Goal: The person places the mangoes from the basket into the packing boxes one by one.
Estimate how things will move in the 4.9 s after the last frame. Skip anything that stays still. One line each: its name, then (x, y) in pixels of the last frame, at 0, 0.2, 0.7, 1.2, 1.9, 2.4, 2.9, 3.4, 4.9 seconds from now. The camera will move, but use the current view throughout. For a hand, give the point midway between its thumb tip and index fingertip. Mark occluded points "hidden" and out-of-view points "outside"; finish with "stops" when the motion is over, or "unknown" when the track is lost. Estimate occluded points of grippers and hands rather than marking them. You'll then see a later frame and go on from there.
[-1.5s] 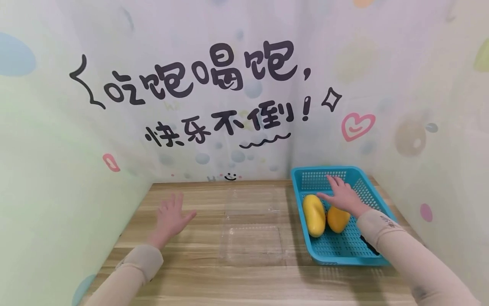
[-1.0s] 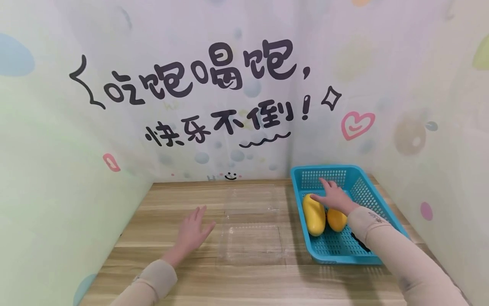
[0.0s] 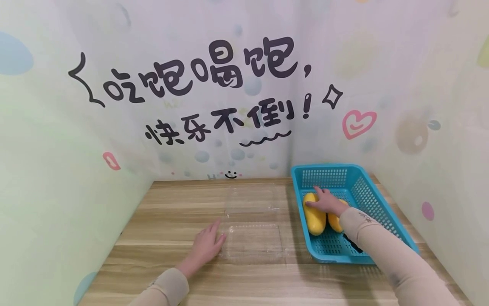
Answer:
large yellow mango: (315, 214) (315, 214) (314, 214) (314, 214) (314, 214) (315, 214) (317, 208) (322, 199) (314, 165)
right hand: (309, 194) (309, 195) (307, 199) (310, 200) (311, 201) (311, 202) (314, 196) (318, 186) (308, 153)

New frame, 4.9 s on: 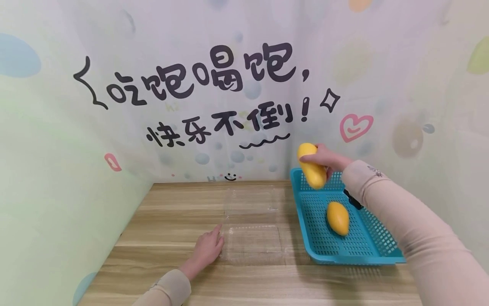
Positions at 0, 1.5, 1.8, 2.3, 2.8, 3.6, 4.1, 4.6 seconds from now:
large yellow mango: (312, 167) (268, 188) (263, 197) (252, 217) (246, 226) (240, 233) (241, 234) (243, 238)
right hand: (306, 155) (260, 178) (254, 186) (242, 207) (239, 213) (231, 222) (233, 224) (234, 229)

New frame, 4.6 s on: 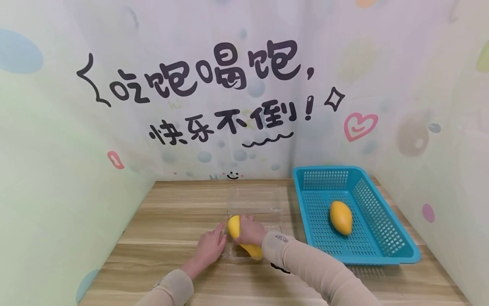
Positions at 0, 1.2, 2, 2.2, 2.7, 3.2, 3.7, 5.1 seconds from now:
right hand: (237, 228) (238, 227) (272, 185) (292, 179) (323, 187) (335, 201) (335, 210) (335, 206)

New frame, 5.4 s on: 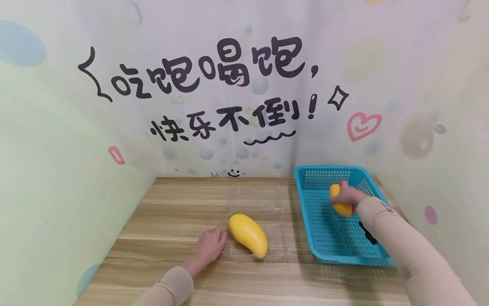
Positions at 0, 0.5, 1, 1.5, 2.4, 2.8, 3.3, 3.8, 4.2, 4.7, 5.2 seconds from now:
small orange mango: (341, 200) (325, 174) (314, 168) (291, 172) (268, 206) (268, 215) (269, 223) (271, 228) (270, 228) (272, 232) (266, 235)
right hand: (334, 192) (317, 168) (307, 162) (283, 166) (261, 200) (262, 209) (264, 219) (267, 223) (268, 227) (269, 228) (266, 209)

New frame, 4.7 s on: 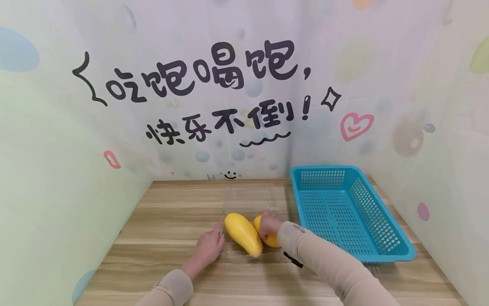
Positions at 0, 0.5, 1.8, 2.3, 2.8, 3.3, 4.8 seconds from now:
clear plastic clamshell box: (253, 225) (253, 225) (249, 227) (243, 227) (241, 226) (240, 223) (241, 234)
left hand: (222, 228) (222, 228) (218, 230) (212, 230) (210, 230) stops
right hand: (265, 229) (263, 210) (272, 201) (269, 200) (269, 198) (267, 197) (267, 208)

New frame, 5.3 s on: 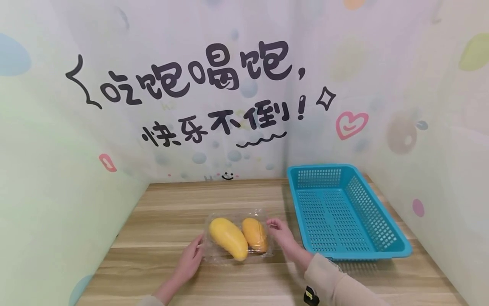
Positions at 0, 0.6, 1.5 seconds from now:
left hand: (203, 240) (201, 244) (206, 254)
right hand: (266, 226) (267, 236) (266, 246)

